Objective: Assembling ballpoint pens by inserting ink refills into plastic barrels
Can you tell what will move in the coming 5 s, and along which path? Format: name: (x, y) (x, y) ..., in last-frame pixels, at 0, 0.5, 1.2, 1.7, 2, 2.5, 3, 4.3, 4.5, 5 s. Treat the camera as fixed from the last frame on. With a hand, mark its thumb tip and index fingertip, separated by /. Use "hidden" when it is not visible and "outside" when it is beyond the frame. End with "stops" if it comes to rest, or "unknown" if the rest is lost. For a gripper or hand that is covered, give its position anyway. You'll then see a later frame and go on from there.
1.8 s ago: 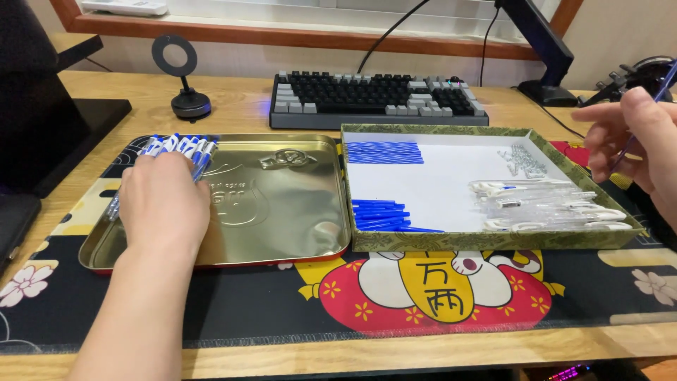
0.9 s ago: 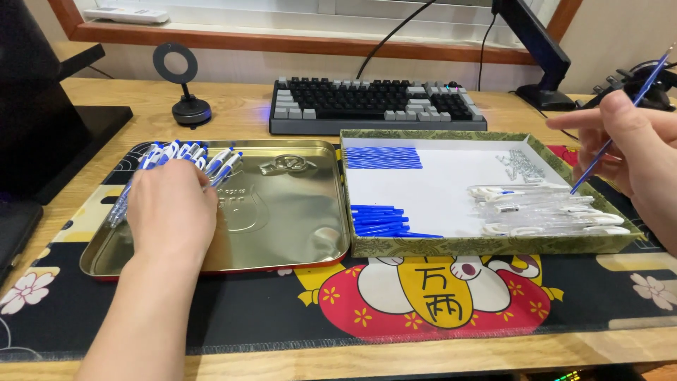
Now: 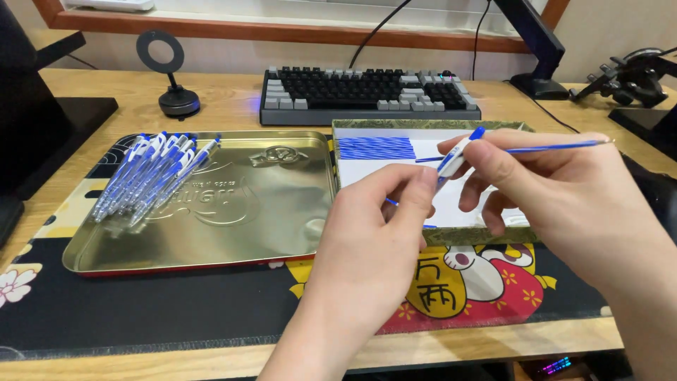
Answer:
blue ink refill: (513, 150) (534, 146) (514, 173) (569, 111) (543, 126) (632, 67) (404, 203) (507, 132) (540, 112) (496, 67)
clear pen barrel with white clip: (428, 188) (398, 183) (408, 177) (414, 188) (425, 186) (423, 194) (313, 169) (404, 144) (439, 132) (433, 64)
blue pen plunger: (473, 138) (395, 97) (386, 107) (409, 112) (462, 129) (539, 63) (379, 221) (382, 219) hidden hidden
blue ink refill: hidden hidden hidden hidden hidden hidden hidden (403, 145) (436, 134) (423, 98)
left hand: (431, 173)/(448, 200) (409, 149)/(413, 133) (414, 148)/(415, 134) (431, 163)/(408, 152) (459, 179)/(432, 170) (442, 191)/(437, 180) (322, 154)/(313, 151) (341, 137)/(342, 138) (380, 160)/(385, 176) (406, 173)/(413, 182)
right hand: (469, 147)/(441, 166) (471, 143)/(439, 146) (444, 164)/(420, 159) (542, 97)/(483, 115) (471, 144)/(455, 154) (579, 27)/(545, 34) (379, 224)/(377, 226) (434, 155)/(418, 145) (459, 117)/(455, 114) (421, 87)/(418, 94)

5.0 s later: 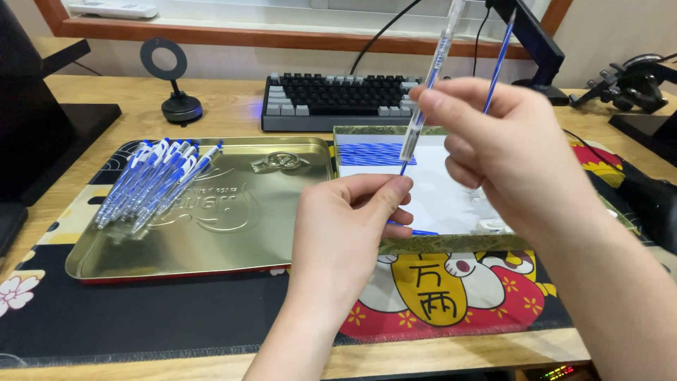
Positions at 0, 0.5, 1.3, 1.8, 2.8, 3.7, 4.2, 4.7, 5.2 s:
blue ink refill: (496, 76) (557, 119) (613, 158) (560, 84) (465, 106) (379, 124) (435, 125) (474, 134) (494, 137)
clear pen barrel with white clip: (434, 74) (489, 142) (528, 190) (521, 195) hidden hidden hidden hidden hidden
blue ink refill: (424, 106) (403, 121) (414, 127) (461, 172) (390, 139) (366, 155) (364, 154) hidden hidden
small metal spring: hidden (421, 68) (421, 74) (499, 127) hidden hidden hidden (481, 173) (481, 173)
left hand: (408, 181)/(415, 189) (393, 189)/(402, 196) (395, 191)/(404, 198) (429, 218)/(430, 220) (408, 200)/(411, 227) (398, 198)/(406, 226) (401, 201)/(410, 227) (405, 202)/(415, 229) (399, 203)/(409, 230)

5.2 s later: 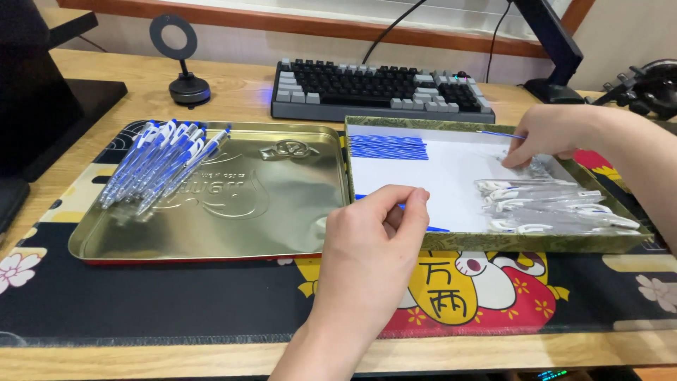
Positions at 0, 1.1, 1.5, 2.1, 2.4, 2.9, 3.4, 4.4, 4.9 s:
blue ink refill: (513, 135) (533, 112) (495, 129) (579, 97) (486, 134) (503, 132) (607, 61) (561, 182) (586, 139)
small metal spring: (514, 170) (514, 170) (514, 170) (514, 170) (488, 172) (505, 154) hidden hidden hidden
clear pen barrel with white clip: (183, 173) (197, 171) (363, 174) (375, 181) (379, 181) (366, 177) (397, 170) (450, 189) (454, 195)
blue pen plunger: hidden (230, 139) (425, 128) (410, 124) (414, 126) (391, 123) (406, 109) (438, 111) (489, 130)
left hand: (421, 197)/(429, 226) (199, 167)/(200, 177) (365, 174)/(379, 155) (384, 189)/(382, 170) (386, 188)/(383, 172) (365, 172)/(375, 173) (400, 162)/(410, 155) (455, 179)/(444, 154) (470, 195)/(458, 174)
right hand: (499, 163)/(514, 167) (513, 105)/(494, 136) (452, 132)/(422, 133) (509, 115)/(503, 132) (483, 166)/(480, 168) (494, 151)/(494, 153) (618, 28)/(558, 56) (488, 159)/(454, 164) (512, 136)/(474, 141)

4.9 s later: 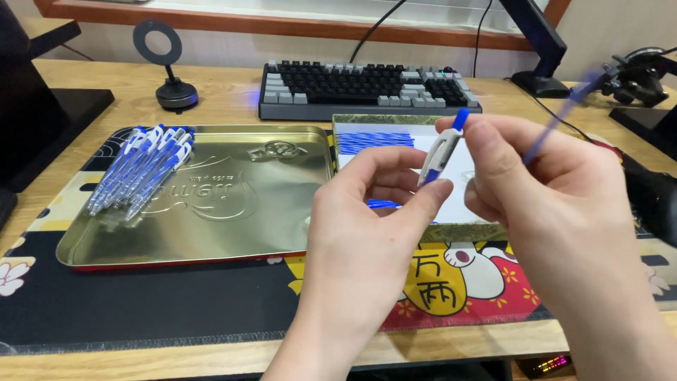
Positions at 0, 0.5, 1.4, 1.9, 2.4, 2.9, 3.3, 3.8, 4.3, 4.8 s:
blue ink refill: (552, 125) (606, 91) (384, 214) (392, 205) (472, 175) (501, 128) (520, 82) (596, 59) (608, 17) (515, 121)
clear pen barrel with white clip: (425, 185) (410, 183) (306, 177) (320, 178) (332, 168) (440, 107) (443, 67) (564, 30) (547, 51) (528, 113)
blue pen plunger: (460, 121) (558, 39) (381, 218) (392, 217) (402, 219) (413, 220) stops
blue ink refill: hidden hidden hidden hidden (332, 168) (438, 110) (420, 118) (413, 115) (409, 122) (411, 120)
left hand: (444, 185)/(433, 166) (416, 180)/(421, 166) (300, 151)/(299, 132) (297, 149)/(270, 104) (283, 144)/(270, 130) (384, 176)/(384, 169) (391, 187)/(392, 173) (377, 183)/(381, 172) (368, 188)/(373, 176) (370, 188)/(378, 178)
right hand: (481, 125)/(448, 132) outside/(552, 7) (354, 222)/(358, 225) (361, 209)/(352, 210) (393, 198)/(370, 182) (414, 139)/(405, 145) (427, 92)/(427, 97) (557, 22)/(547, 24) (503, 28)/(493, 42) (502, 148)/(545, 149)

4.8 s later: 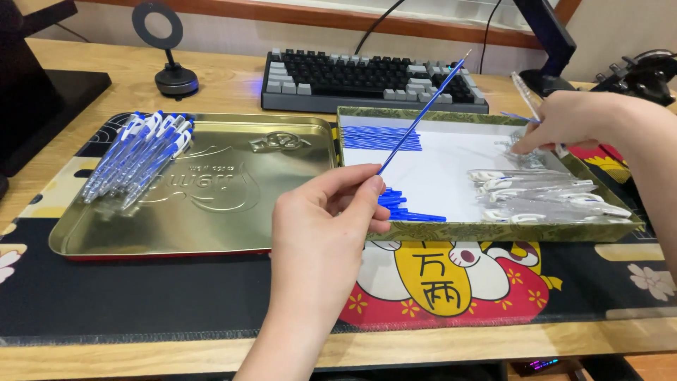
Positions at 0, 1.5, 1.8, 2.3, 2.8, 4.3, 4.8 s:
blue ink refill: (524, 119) (470, 110) (456, 127) (494, 125) (491, 97) (597, 151) (587, 147)
clear pen barrel with white clip: (537, 111) (470, 89) (461, 111) (503, 113) (514, 83) (536, 187) (534, 187)
blue ink refill: (423, 113) hidden (387, 158) (390, 161) (392, 162) (386, 153) (386, 153)
small metal spring: hidden (448, 148) (447, 155) (492, 145) hidden hidden hidden
left hand: (378, 182)/(385, 172) (353, 170)/(373, 161) (357, 173)/(377, 162) (360, 176)/(380, 166) (362, 175)/(382, 168) (361, 180)/(383, 174) (359, 181)/(378, 173)
right hand: (508, 146)/(553, 148) (459, 135)/(458, 133) (437, 154)/(438, 146) (478, 144)/(484, 145) (467, 119)/(470, 124) (566, 188)/(558, 185) (557, 175)/(552, 175)

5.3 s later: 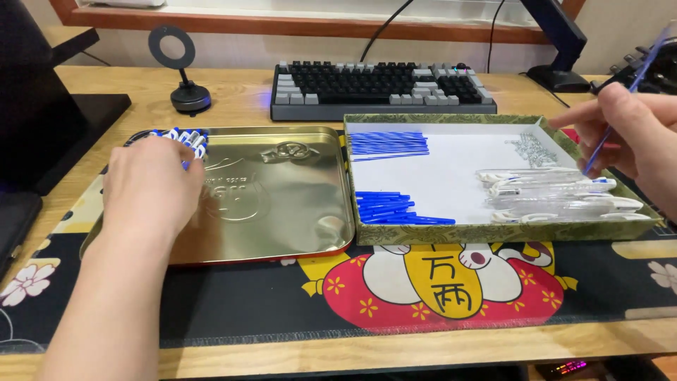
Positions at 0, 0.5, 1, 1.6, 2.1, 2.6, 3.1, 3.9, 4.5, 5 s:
blue ink refill: (626, 101) (587, 100) (545, 138) (500, 172) (550, 168) (536, 174) (609, 134) (420, 197) (449, 190) (543, 146)
clear pen barrel with white clip: (175, 175) (187, 165) (420, 171) (393, 174) (438, 184) (434, 186) (445, 191) (341, 176) (354, 195) (461, 137)
blue pen plunger: hidden (214, 126) (425, 112) (371, 103) (409, 120) (418, 110) (508, 132) (393, 214) (392, 214) hidden
left hand: (188, 162)/(194, 165) (194, 161)/(201, 157) (414, 159)/(422, 155) (388, 148)/(381, 134) (430, 164)/(424, 148) (441, 166)/(427, 149) (459, 193)/(457, 176) (338, 158)/(342, 152) (321, 158)/(306, 137) (371, 162)/(376, 168)
right hand: (597, 89)/(550, 126) (554, 94)/(515, 132) (479, 136)/(445, 151) (443, 154)/(414, 156) (470, 154)/(455, 156) (473, 155)/(444, 169) (500, 133)/(466, 136) (389, 214)/(394, 212) (397, 196)/(379, 195) (449, 145)/(429, 130)

